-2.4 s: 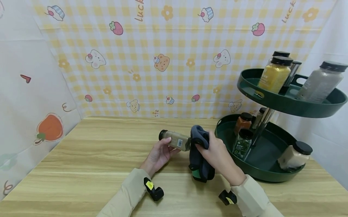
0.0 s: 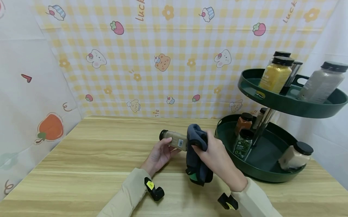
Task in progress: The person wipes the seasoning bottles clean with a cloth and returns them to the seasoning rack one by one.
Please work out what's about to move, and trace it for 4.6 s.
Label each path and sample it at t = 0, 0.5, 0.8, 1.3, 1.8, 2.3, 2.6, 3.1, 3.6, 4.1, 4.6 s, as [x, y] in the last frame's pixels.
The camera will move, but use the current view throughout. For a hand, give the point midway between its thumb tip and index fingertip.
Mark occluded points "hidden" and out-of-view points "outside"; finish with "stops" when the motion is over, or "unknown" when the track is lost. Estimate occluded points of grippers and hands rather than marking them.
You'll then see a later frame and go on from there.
beige seasoning bottle with black cap and barcode label: [175, 140] [171, 142] [168, 141] [166, 140] [165, 140] [166, 139] [166, 140] [166, 139] [166, 139] [166, 139] hidden
dark gray and green cloth: [197, 155] [204, 156] [201, 161] [198, 164] stops
left hand: [172, 138] [168, 135] [165, 133] stops
right hand: [196, 142] [201, 139] [196, 147] [202, 149] unknown

